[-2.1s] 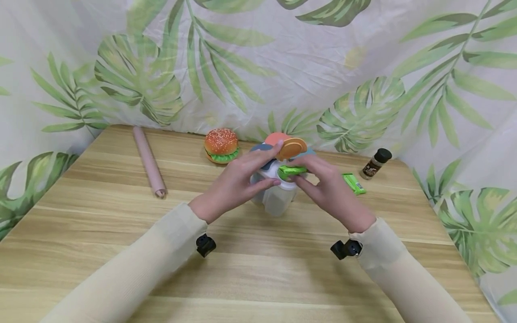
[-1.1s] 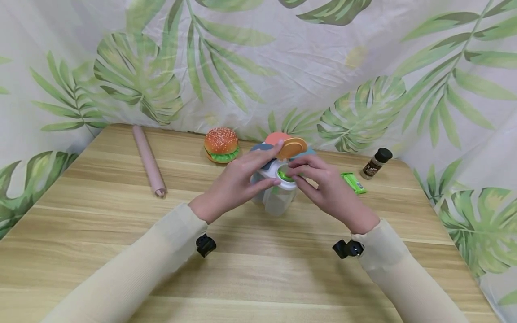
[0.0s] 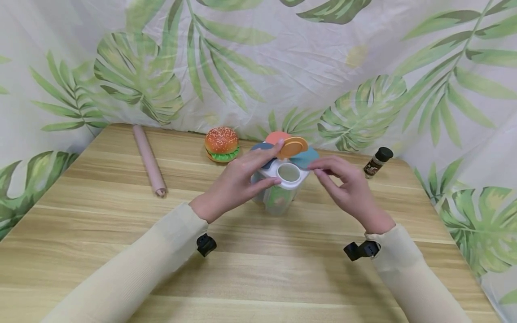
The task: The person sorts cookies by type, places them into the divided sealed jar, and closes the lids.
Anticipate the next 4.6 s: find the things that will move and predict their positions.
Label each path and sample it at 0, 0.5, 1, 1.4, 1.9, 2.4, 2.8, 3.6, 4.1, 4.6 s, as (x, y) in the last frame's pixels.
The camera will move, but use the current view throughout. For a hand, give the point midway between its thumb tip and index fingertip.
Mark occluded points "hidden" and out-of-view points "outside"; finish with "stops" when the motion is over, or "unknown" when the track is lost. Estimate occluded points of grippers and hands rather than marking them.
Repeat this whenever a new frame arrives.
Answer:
green cookie packet: (354, 183) (354, 183) (350, 184) (352, 184) (351, 185) (351, 188) (353, 190) (354, 189) (345, 172) (333, 159)
right hand: (302, 171) (337, 169) (344, 176) (342, 176) (342, 178) (341, 182) (343, 185) (341, 182) (336, 166) (328, 153)

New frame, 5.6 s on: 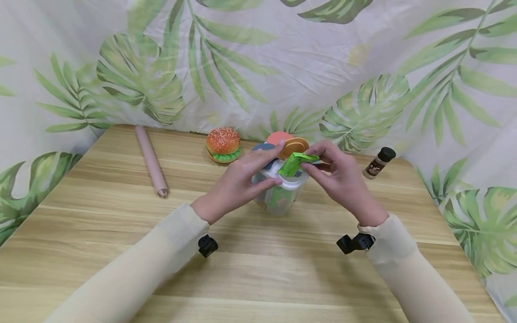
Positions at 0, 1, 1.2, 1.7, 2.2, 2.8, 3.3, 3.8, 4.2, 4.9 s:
green cookie packet: (295, 164) (287, 175) (287, 176) (288, 178) (290, 180) (290, 180) (290, 180) hidden hidden hidden
right hand: (294, 163) (283, 176) (283, 178) (281, 183) (301, 159) (295, 145) (293, 151) (290, 163) (290, 176) (287, 179)

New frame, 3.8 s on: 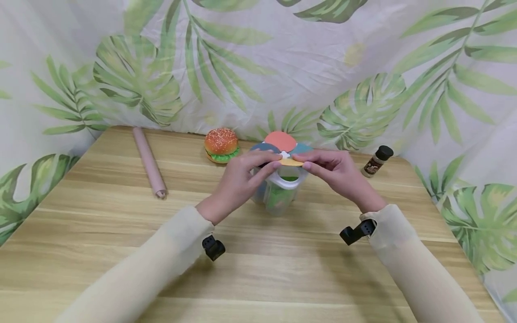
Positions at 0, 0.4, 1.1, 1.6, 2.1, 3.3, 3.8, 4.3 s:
right hand: (288, 163) (288, 175) (285, 178) (286, 177) (285, 177) (298, 171) (290, 171) (294, 170)

